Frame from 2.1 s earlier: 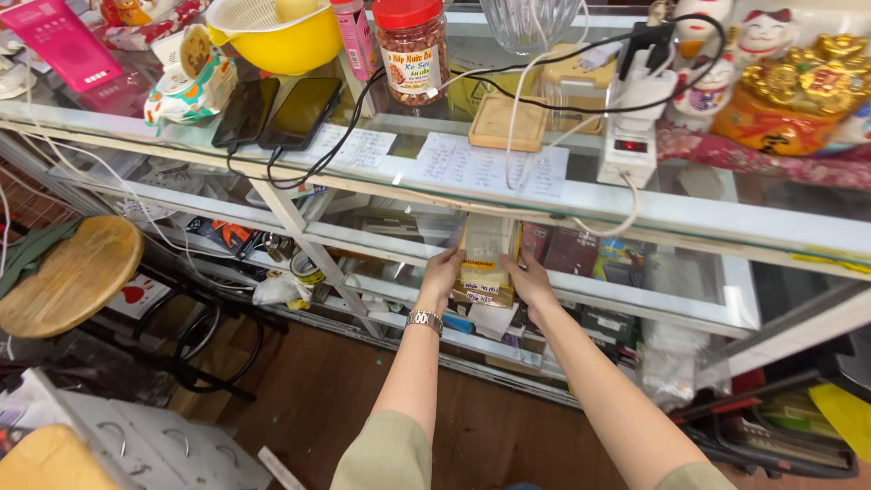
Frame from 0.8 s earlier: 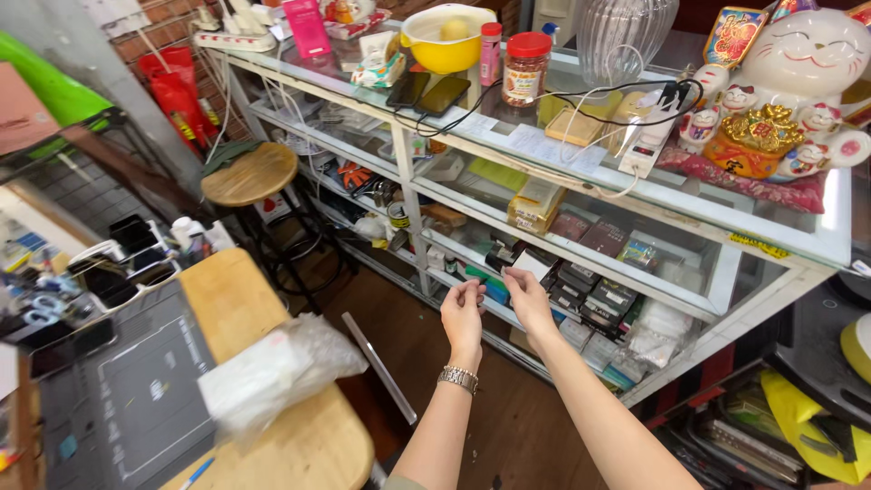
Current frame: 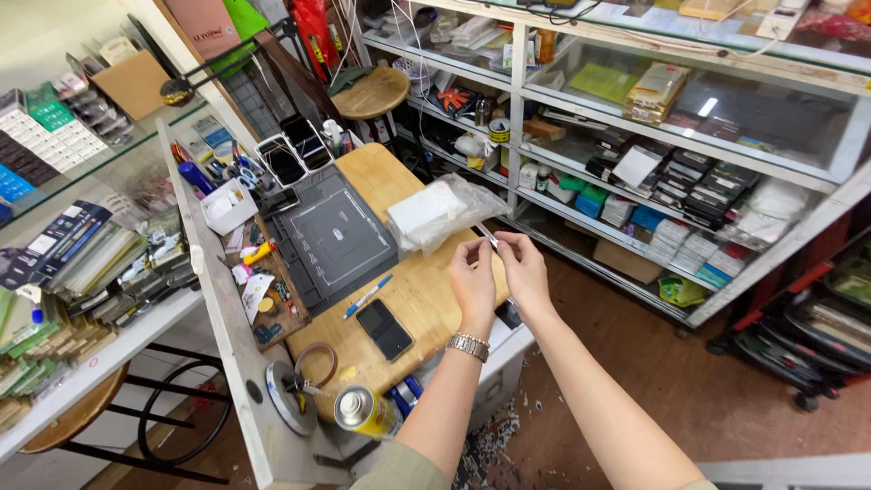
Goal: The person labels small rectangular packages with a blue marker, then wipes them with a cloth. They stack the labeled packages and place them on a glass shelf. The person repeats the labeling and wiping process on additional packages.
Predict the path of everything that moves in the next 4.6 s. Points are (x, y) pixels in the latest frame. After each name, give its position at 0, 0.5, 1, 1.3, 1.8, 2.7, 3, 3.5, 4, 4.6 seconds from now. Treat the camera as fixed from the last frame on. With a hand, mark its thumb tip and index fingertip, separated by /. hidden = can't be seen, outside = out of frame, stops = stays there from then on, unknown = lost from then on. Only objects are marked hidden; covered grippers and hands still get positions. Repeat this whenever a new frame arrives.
left hand: (486, 243)/(487, 243) (450, 293)/(455, 291) (327, 392)/(338, 386) (190, 438)/(204, 429) outside outside outside outside outside outside
right hand: (501, 243)/(498, 237) (466, 296)/(465, 287) (358, 396)/(365, 380) (230, 432)/(237, 414) outside outside outside outside outside outside

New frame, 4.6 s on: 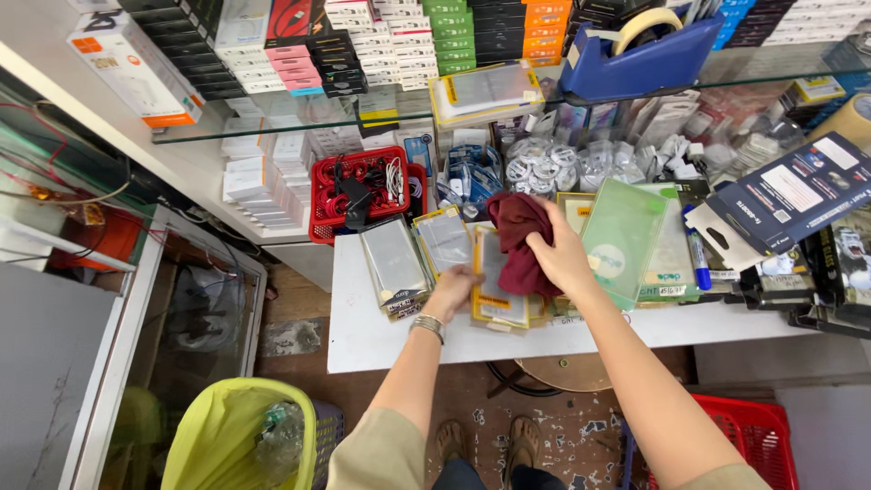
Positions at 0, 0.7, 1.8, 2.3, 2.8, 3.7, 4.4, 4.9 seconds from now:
maroon cloth: (524, 241) (458, 290) stops
yellow-edged screen protector pack: (501, 279) (424, 214) (452, 228) (483, 231) (519, 235) (577, 204) (506, 193) (416, 210)
blue marker: (695, 249) (695, 249) (695, 249) (695, 249) (695, 249) (691, 245) (595, 188) (500, 239)
blue marker cap: hidden hidden hidden hidden hidden hidden (556, 218) (456, 247)
left hand: (483, 276)/(479, 275) (404, 235)/(400, 227) (419, 217)/(430, 219) (447, 216)/(457, 217) (482, 226)/(482, 231) (534, 210)/(541, 211) (484, 196)/(502, 190) (402, 214)/(417, 201)
right hand: (529, 234)/(532, 198) (469, 231)/(473, 231) (475, 204)/(473, 188) (506, 207)/(497, 193) (556, 207)/(546, 211) (684, 259)/(697, 250) (585, 195)/(573, 186) (486, 230)/(489, 240)

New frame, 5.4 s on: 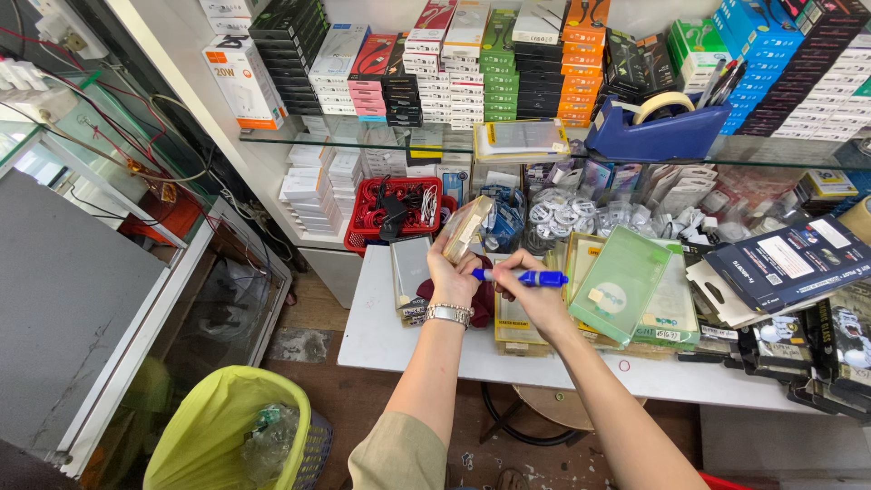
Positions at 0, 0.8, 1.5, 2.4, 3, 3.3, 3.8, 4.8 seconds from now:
yellow-edged screen protector pack: (467, 227) (476, 236) (483, 239) (487, 238) stops
blue marker: (523, 276) (557, 270) (550, 273) (551, 270) (556, 271) (555, 271) (561, 272) (572, 272)
blue marker cap: (479, 274) (475, 292) (480, 294) stops
left hand: (443, 230)/(458, 223) (462, 234)/(473, 238) (468, 235)/(480, 238) (471, 234)/(483, 232) stops
right hand: (498, 272)/(503, 276) (515, 265)/(517, 257) (508, 269)/(513, 263) (513, 265)/(518, 259) (516, 264)/(521, 260) (517, 264)/(522, 260) (518, 265)/(523, 260) (530, 261)/(535, 255)

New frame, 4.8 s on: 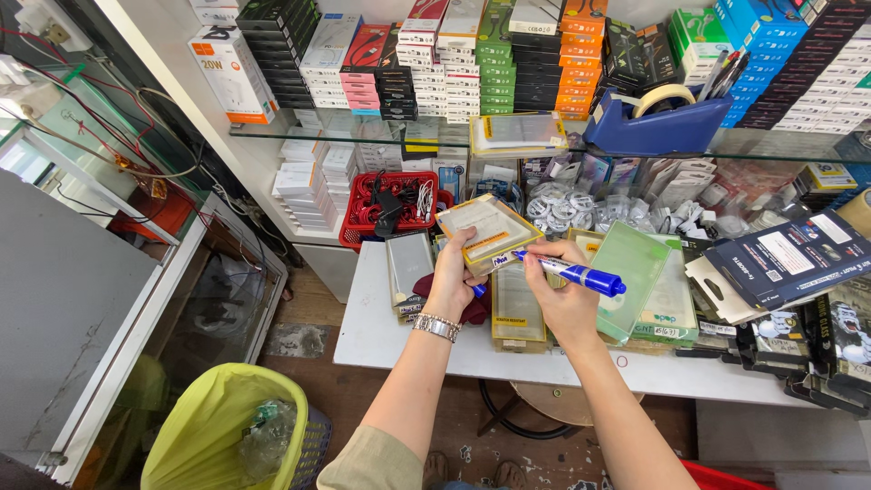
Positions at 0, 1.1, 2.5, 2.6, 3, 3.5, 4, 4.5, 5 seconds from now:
yellow-edged screen protector pack: (487, 231) (487, 232) (488, 232) (488, 232) (470, 237) (411, 253) (406, 250) (414, 255) (414, 255)
yellow-edged screen protector pack: (516, 304) (516, 304) (516, 304) (516, 304) (516, 304) (516, 304) (516, 304) (527, 297) (518, 257)
blue marker: (570, 271) (579, 267) (581, 263) (578, 262) (571, 239) (461, 256) (487, 251) (575, 266) (588, 260)
blue marker cap: (479, 290) (479, 289) (479, 289) (479, 289) (457, 293) (379, 315) (414, 316) (443, 311) (478, 306)
left hand: (470, 227)/(484, 229) (472, 226)/(484, 231) (472, 227)/(484, 232) (472, 227)/(483, 232) (453, 233)/(463, 239) (377, 260)/(388, 275) (421, 270)/(425, 275) (516, 315)/(493, 320) (493, 259)/(499, 270)
right hand: (527, 259)/(532, 253) (534, 255)/(539, 250) (535, 252)/(540, 247) (536, 254)/(541, 250) (547, 225)/(550, 216) (439, 262)/(450, 242) (471, 243)/(477, 240) (554, 254)/(552, 253) (560, 251)/(569, 236)

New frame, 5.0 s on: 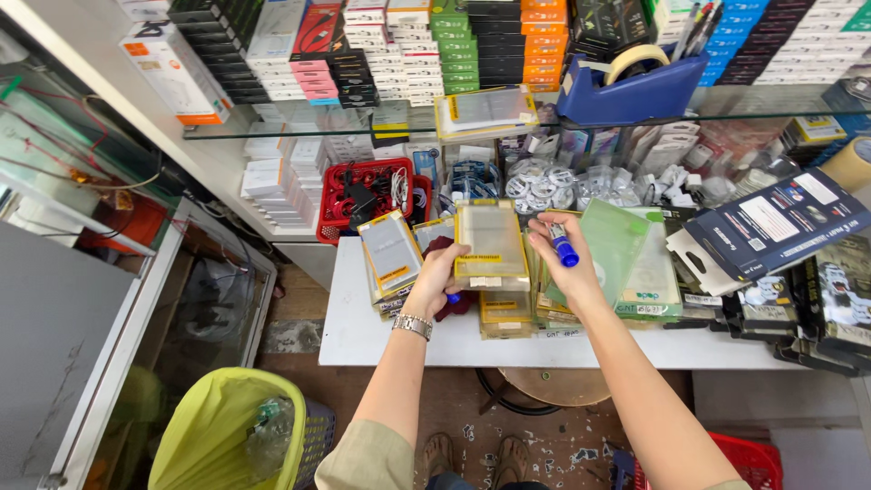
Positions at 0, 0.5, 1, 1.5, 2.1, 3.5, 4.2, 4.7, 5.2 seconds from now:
maroon cloth: (446, 279) (446, 279) (446, 279) (446, 279) (446, 279) (446, 279) (446, 279) (443, 273) (452, 241)
yellow-edged screen protector pack: (489, 245) (460, 212) (446, 219) (424, 214) (434, 218) (491, 275) stops
blue marker: (561, 244) (516, 235) (486, 250) (473, 284) (513, 272) (511, 240) (382, 277) (441, 272) (445, 327)
blue marker cap: (453, 297) (427, 287) (423, 303) (424, 292) (428, 294) (452, 299) (374, 279) (431, 283) (448, 311)
left hand: (465, 247)/(474, 258) (437, 226)/(444, 235) (436, 233)/(445, 236) (424, 227)/(430, 229) (430, 228)/(435, 231) (416, 251)/(440, 258) (331, 246)/(353, 244) (438, 239)/(432, 231) (443, 235)/(431, 215)
right hand: (531, 236)/(540, 219) (499, 222)/(511, 192) (486, 218)/(493, 196) (469, 261)/(475, 245) (511, 236)/(512, 243) (516, 237)/(505, 248) (404, 270)/(396, 269) (479, 267)/(470, 274) (453, 339)/(460, 344)

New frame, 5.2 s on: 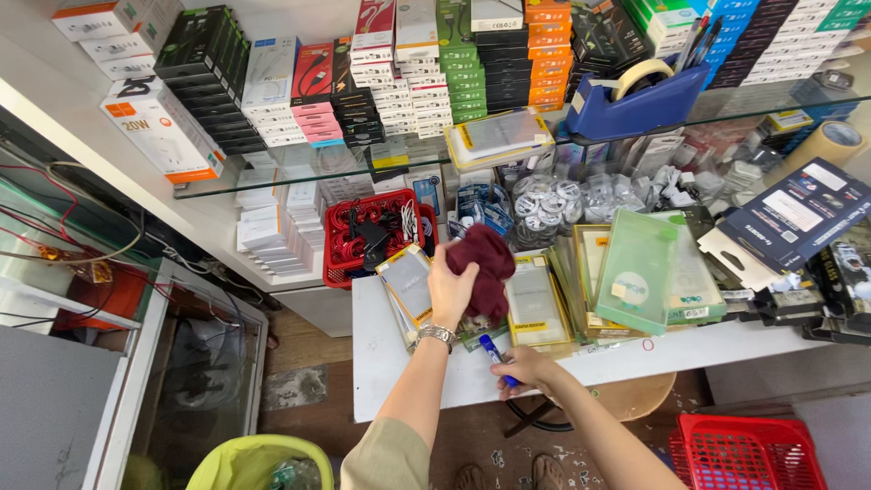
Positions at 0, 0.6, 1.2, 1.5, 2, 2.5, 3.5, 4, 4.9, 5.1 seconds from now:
maroon cloth: (482, 269) (461, 286) (533, 294) (568, 280) (531, 282) (509, 251) (505, 250) (502, 265) (555, 224) (569, 239)
yellow-edged screen protector pack: (533, 299) (533, 299) (533, 299) (522, 293) (496, 282) (461, 244) (472, 268) (448, 282) (461, 281) (496, 293)
blue marker: (498, 361) (482, 350) (503, 363) (503, 363) (503, 363) (503, 363) (503, 363) (503, 363) (503, 363) hidden
blue marker cap: (486, 342) (460, 363) (466, 366) (470, 369) (470, 369) (470, 369) (470, 369) (470, 369) (470, 369) hidden
left hand: (474, 265)/(457, 247) (444, 280)/(436, 262) (527, 278)/(514, 262) (516, 317)/(495, 329) (486, 283)/(490, 280) (460, 268)/(458, 256) (463, 266)/(454, 252) (442, 275)/(446, 265) (459, 285)/(441, 271) (495, 299)/(474, 287)
right hand: (492, 369)/(498, 373) (467, 348)/(472, 349) (525, 302)/(544, 270) (558, 294)/(582, 258) (526, 301)/(540, 259) (503, 265)/(520, 229) (502, 260)/(501, 230) (509, 288)/(516, 240) (561, 209)/(563, 186) (568, 230)/(570, 204)

